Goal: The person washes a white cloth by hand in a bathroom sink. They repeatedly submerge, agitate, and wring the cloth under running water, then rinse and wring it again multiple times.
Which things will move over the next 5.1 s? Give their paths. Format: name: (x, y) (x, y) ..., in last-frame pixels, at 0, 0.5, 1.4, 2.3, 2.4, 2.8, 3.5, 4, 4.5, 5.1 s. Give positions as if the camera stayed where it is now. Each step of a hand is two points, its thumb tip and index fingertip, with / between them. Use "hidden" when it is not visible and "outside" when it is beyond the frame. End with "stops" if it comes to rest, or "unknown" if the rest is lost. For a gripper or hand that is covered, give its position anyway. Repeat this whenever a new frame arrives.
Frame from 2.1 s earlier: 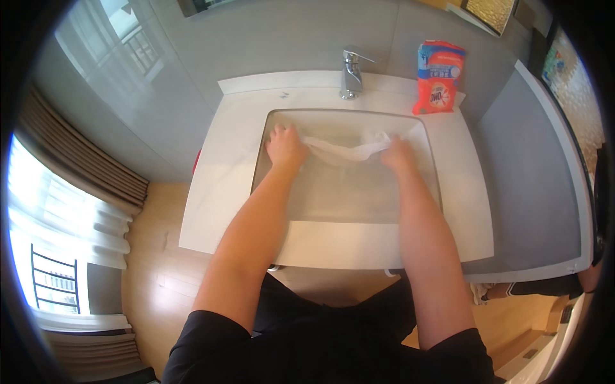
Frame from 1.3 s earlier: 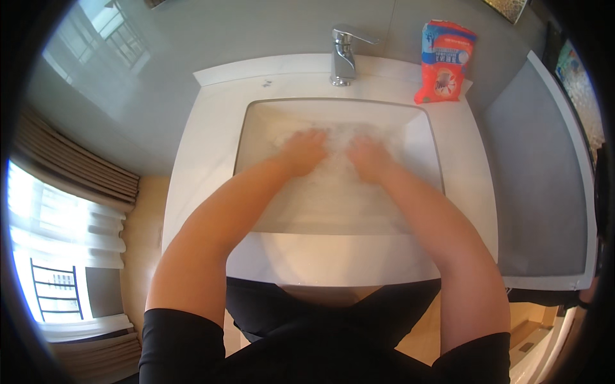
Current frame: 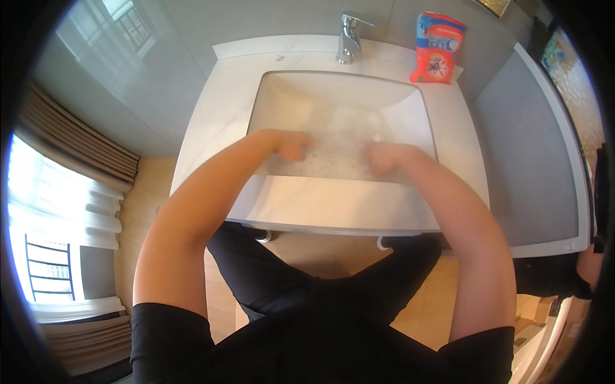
white cloth with black trim: (340, 149) (333, 154) (344, 137) (332, 141) (332, 147) (334, 157) (305, 132) (314, 118) (339, 124) (333, 147)
left hand: (301, 161)/(317, 146) (331, 130)/(325, 138) (326, 145)/(334, 128) (291, 148)/(296, 146) (291, 156)/(298, 153) (313, 164)/(324, 161) (292, 106)/(296, 107) (292, 107)/(291, 108) (299, 132)/(303, 123) (301, 151)/(304, 141)
right hand: (375, 173)/(368, 165) (336, 146)/(338, 149) (356, 145)/(350, 137) (380, 152)/(365, 138) (380, 162)/(367, 145) (354, 175)/(348, 161) (324, 160)/(306, 149) (316, 128)/(316, 118) (366, 134)/(365, 125) (333, 174)/(341, 173)

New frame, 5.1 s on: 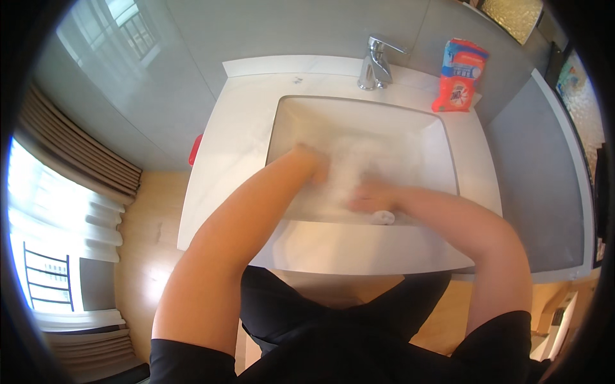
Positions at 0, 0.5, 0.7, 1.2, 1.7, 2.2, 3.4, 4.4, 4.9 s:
white cloth with black trim: (350, 178) (354, 157) (357, 154) (369, 166) (352, 177) (359, 160) (374, 143) (360, 148) (374, 142)
left hand: (316, 183)/(318, 170) (328, 158)/(335, 138) (330, 159)/(338, 135) (331, 187)/(337, 163) (347, 174)/(342, 157) (334, 170)/(340, 150) (355, 121)/(357, 134) (355, 119)/(350, 120) (389, 152)/(386, 131)
right hand: (350, 208)/(356, 204) (338, 174)/(345, 170) (336, 165)/(344, 159) (374, 194)/(381, 185) (333, 206)/(337, 205) (346, 178)/(353, 178) (389, 140)/(378, 122) (378, 122)/(348, 125) (392, 115)/(365, 117)

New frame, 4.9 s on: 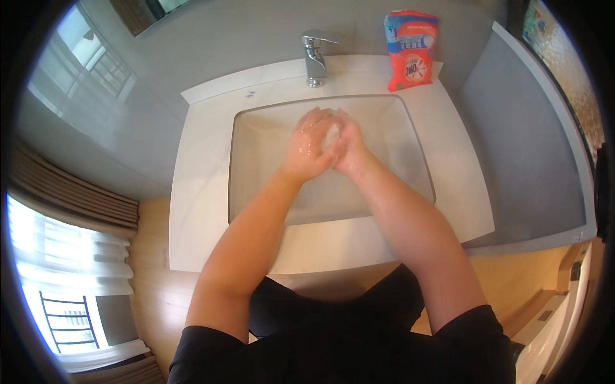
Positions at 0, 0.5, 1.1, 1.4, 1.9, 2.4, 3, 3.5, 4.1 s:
white cloth with black trim: (331, 136) (332, 151) (329, 156) (325, 151) (318, 126) (328, 146) (325, 152) stops
left hand: (344, 144)/(338, 124) (343, 141)/(337, 139) (334, 128)/(326, 139) (319, 119)/(322, 136) (269, 109)/(283, 123) (292, 140)/(285, 124) (311, 173)/(313, 164) (300, 164)/(297, 158) (322, 168)/(325, 150)
right hand: (345, 106)/(318, 114) (326, 122)/(313, 129) (315, 137)/(308, 137) (324, 127)/(310, 130) (356, 118)/(363, 109) (359, 128)/(360, 114) (344, 165)/(342, 157) (352, 159)/(354, 158) (330, 166)/(325, 156)

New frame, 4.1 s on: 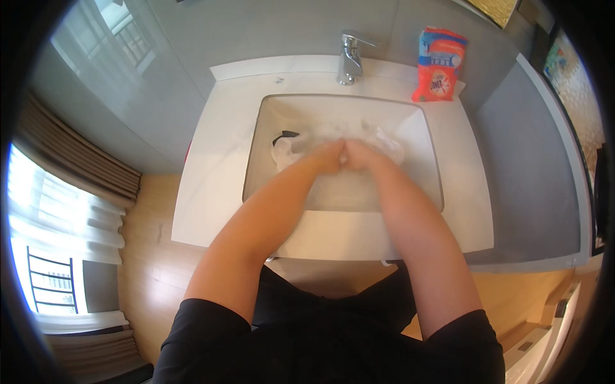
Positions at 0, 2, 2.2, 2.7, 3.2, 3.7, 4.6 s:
white cloth with black trim: (341, 152) (339, 141) (341, 136) (345, 115) (344, 127) (365, 131) (327, 140)
left hand: (335, 165)/(340, 148) (318, 144)/(318, 144) (310, 142)/(310, 141) (308, 120)/(317, 121) (328, 120)/(342, 128) (359, 159)/(363, 144) (313, 117)/(316, 100)
right hand: (344, 164)/(340, 154) (361, 143)/(361, 145) (372, 140)/(372, 141) (382, 123)/(380, 119) (365, 109)/(350, 118) (394, 106)/(379, 101) (329, 121)/(317, 126)

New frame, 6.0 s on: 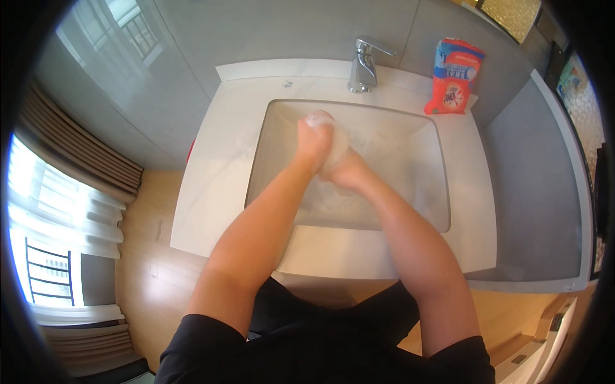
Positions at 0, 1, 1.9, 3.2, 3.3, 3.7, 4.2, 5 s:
white cloth with black trim: (332, 146) (337, 142) (328, 149) (327, 146) (322, 149) (325, 148) (339, 136) (343, 126)
left hand: (327, 128)/(334, 125) (316, 112)/(330, 112) (326, 109)/(328, 130) (312, 104)/(330, 117) (315, 106)/(323, 123) (311, 115)/(321, 129) (324, 110)/(330, 116) (341, 131)/(339, 126)
right hand: (316, 170)/(317, 151) (323, 166)/(321, 155) (320, 174)/(319, 157) (334, 155)/(332, 169) (327, 165)/(328, 175) (324, 164)/(327, 156) (335, 152)/(341, 145) (350, 138)/(350, 135)

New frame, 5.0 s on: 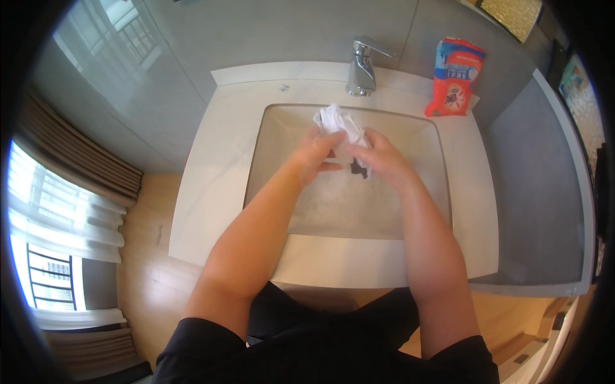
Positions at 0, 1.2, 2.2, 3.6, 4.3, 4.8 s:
white cloth with black trim: (341, 131) (363, 133) (362, 145) (382, 146) (381, 147) (361, 148)
left hand: (339, 136)/(337, 130) (306, 125)/(325, 126) (316, 118)/(320, 129) (329, 125)/(330, 135) (325, 148)/(323, 148) (297, 120)/(297, 122)
right hand: (348, 143)/(348, 139) (395, 119)/(387, 129) (395, 130)/(388, 139) (445, 115)/(431, 104) (452, 114)/(440, 102) (424, 120)/(413, 118)

